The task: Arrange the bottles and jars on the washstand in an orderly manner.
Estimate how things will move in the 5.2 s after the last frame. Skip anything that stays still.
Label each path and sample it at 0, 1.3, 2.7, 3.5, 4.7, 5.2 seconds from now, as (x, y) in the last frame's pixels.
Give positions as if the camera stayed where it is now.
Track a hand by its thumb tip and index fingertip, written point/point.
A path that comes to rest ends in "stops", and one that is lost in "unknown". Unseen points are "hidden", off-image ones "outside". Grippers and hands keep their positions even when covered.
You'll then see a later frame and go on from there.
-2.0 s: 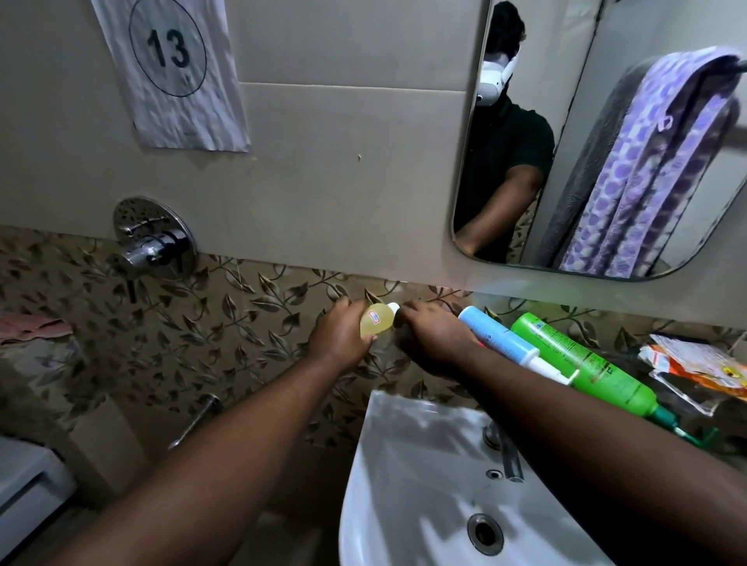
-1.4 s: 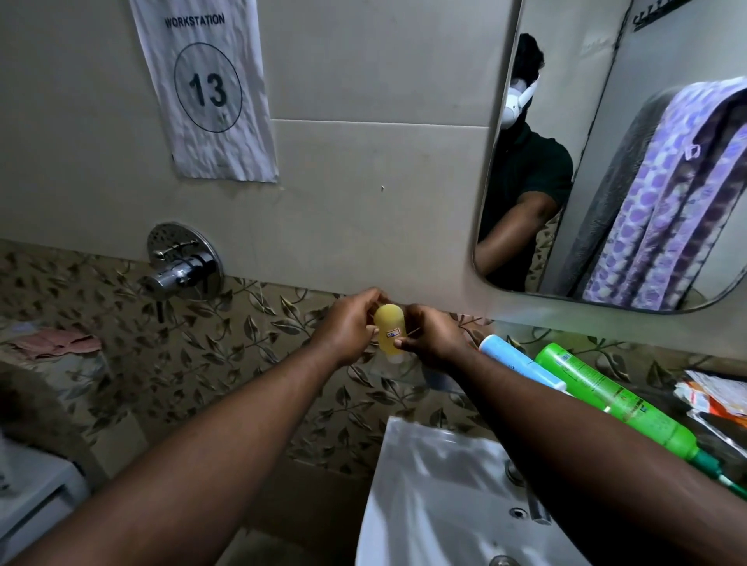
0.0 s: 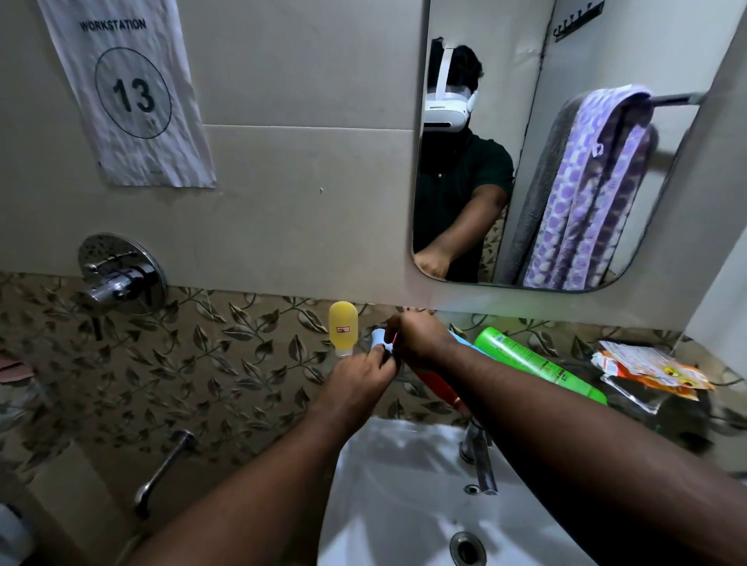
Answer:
red bottle: (439, 386) (439, 386) (439, 386) (430, 351) (428, 308) (417, 316)
left hand: (370, 381)/(389, 359) (342, 321)/(342, 287) (353, 334)/(366, 286) (454, 388)/(466, 376) (450, 298)/(446, 270) (438, 290)/(420, 269)
right hand: (397, 349)/(387, 336) (378, 341)/(390, 327) (441, 325)/(420, 307) (493, 346)/(471, 336) (406, 330)/(424, 298) (417, 320)/(420, 291)

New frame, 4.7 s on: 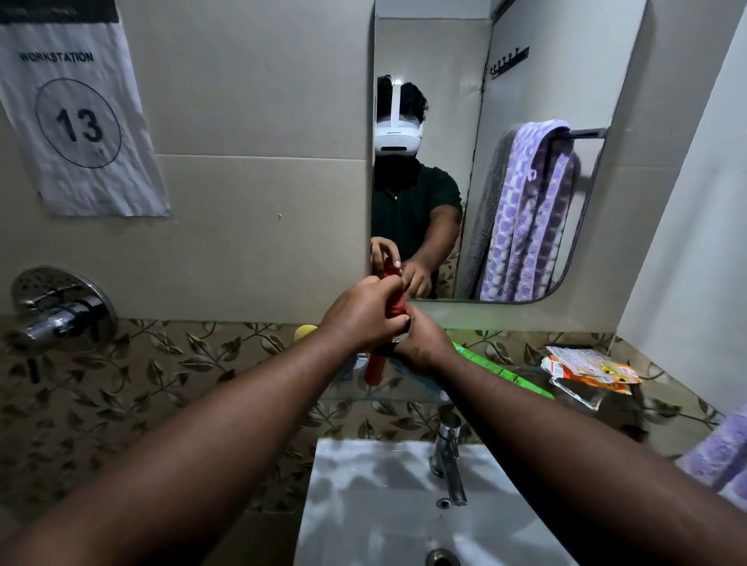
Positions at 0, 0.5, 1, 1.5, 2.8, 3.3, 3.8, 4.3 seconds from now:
red bottle: (385, 327) (375, 336) (382, 334) (382, 332) (434, 351) stops
blue bottle with white pump: (428, 375) (428, 375) (428, 375) (428, 375) (443, 361) (467, 348) (456, 358) (455, 352)
left hand: (409, 315)/(404, 289) (397, 308)/(380, 289) (396, 307)/(386, 287) (394, 310)/(385, 283) (419, 314)/(437, 301) (454, 361)/(464, 307) (469, 346)/(465, 282) (460, 340)/(450, 289)
right hand: (369, 349)/(385, 317) (379, 339)/(381, 310) (394, 344)/(388, 310) (400, 347)/(395, 313) (443, 369)/(460, 349) (467, 345)/(479, 347) (463, 322)/(467, 309) (453, 373)/(449, 353)

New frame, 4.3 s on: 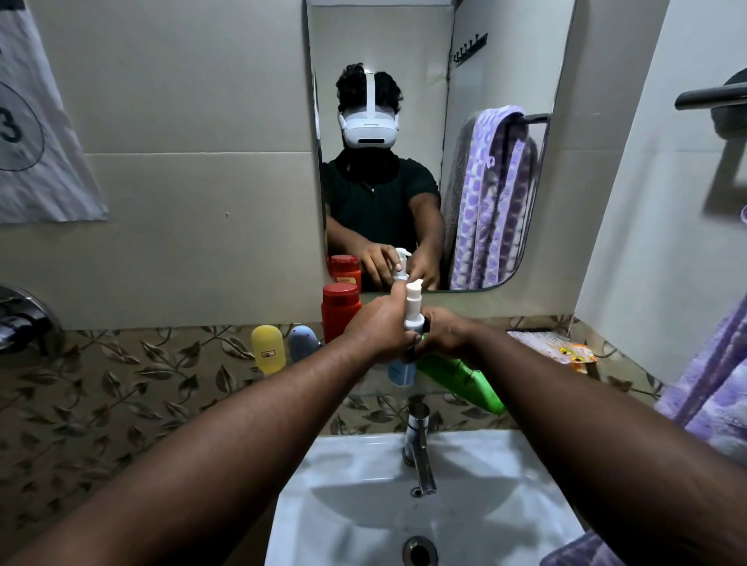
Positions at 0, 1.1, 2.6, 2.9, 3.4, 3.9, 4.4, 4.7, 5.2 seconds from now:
red bottle: (341, 317) (342, 336) (342, 328) stops
blue bottle with white pump: (406, 344) (387, 335) (382, 331) stops
green pump bottle: (465, 382) (465, 382) (447, 365) (448, 358) (461, 313) (444, 322) (446, 319) (442, 317) (438, 317)
left hand: (417, 332)/(406, 281) (348, 310)/(363, 286) (487, 405)/(505, 385) (481, 381)/(511, 356) (471, 324)/(476, 277) (469, 281)/(448, 253) (454, 279)/(439, 255) (444, 281)/(431, 263) (433, 278)/(429, 264)
right hand: (413, 365)/(408, 345) (376, 350)/(385, 321) (515, 356)/(501, 343) (520, 335)/(510, 331) (505, 341)/(489, 335) (450, 353)/(450, 318) (459, 331)/(455, 310) (455, 327)/(455, 307) (451, 330)/(451, 312)

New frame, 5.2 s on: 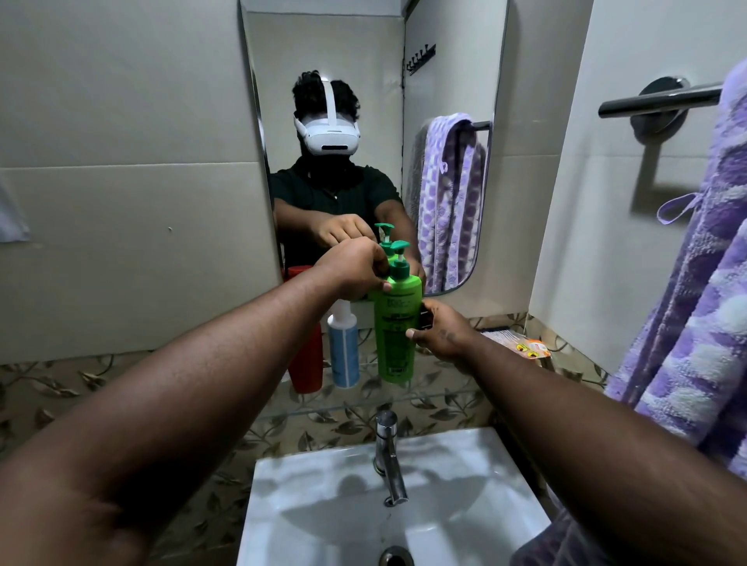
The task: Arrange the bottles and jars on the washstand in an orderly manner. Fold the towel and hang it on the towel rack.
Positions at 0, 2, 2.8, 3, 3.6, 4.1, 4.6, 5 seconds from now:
purple dotted towel: (694, 327) outside outside outside outside outside outside hidden
left hand: (390, 285)/(386, 270) outside outside outside outside unknown
right hand: (411, 335)/(410, 316) (725, 309)/outside outside unknown

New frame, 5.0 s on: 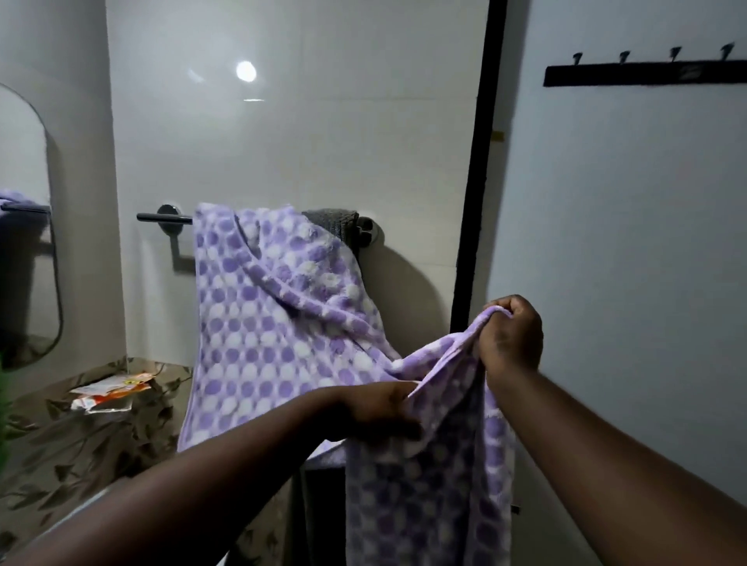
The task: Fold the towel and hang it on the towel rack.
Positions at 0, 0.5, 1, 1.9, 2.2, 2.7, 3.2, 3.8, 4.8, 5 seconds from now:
purple dotted towel: (362, 373) (428, 452) (425, 444) (422, 420) (402, 436) (395, 445) (374, 441) (372, 441) (358, 439) (366, 437)
left hand: (420, 432)/(436, 413) (386, 354)/(379, 361) (404, 358)/(399, 357) (366, 342)/(357, 354) (375, 329)/(382, 337) (420, 321)/(419, 322) (368, 300)/(373, 311) (399, 332)/(378, 341) (386, 324)/(369, 330) (384, 324)/(368, 327)
right hand: (501, 323)/(489, 316) (437, 351)/(443, 342) (428, 335)/(432, 335) (447, 319)/(451, 323) (406, 342)/(412, 347) (401, 321)/(405, 322) (396, 354)/(406, 324) (429, 345)/(427, 342) (408, 368)/(406, 370) (407, 352)/(401, 355)

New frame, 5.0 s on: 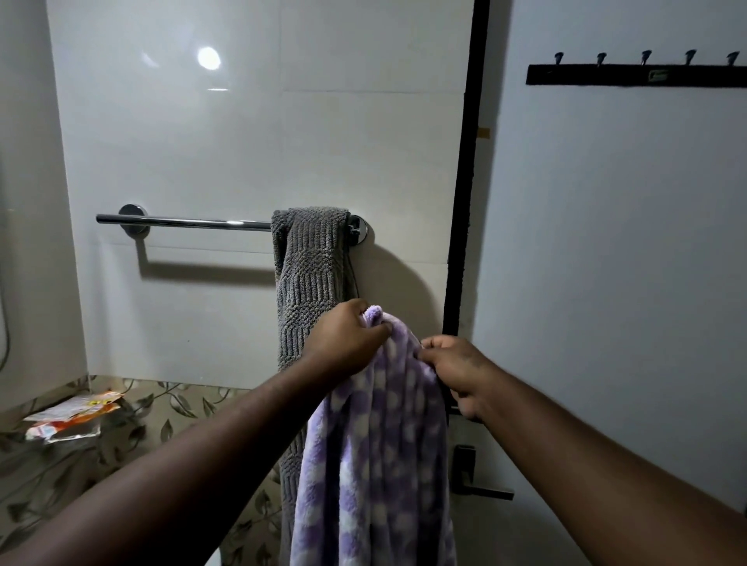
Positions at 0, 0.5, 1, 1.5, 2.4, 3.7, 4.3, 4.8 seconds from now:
purple dotted towel: (376, 443) (375, 443) (375, 449) (383, 452) (383, 433) (395, 448) (386, 432) (388, 442)
left hand: (387, 326)/(370, 330) (386, 315)/(378, 323) (411, 332)/(391, 333) (420, 344)/(425, 339) (384, 301)/(373, 309) (429, 353)/(423, 333) (375, 315)/(355, 326) (402, 306)/(374, 319)
right hand: (411, 354)/(405, 357) (402, 347)/(401, 352) (408, 320)/(400, 328) (399, 333)/(409, 339) (417, 336)/(420, 341) (414, 326)/(415, 335) (449, 338)/(463, 339) (429, 337)/(435, 339)

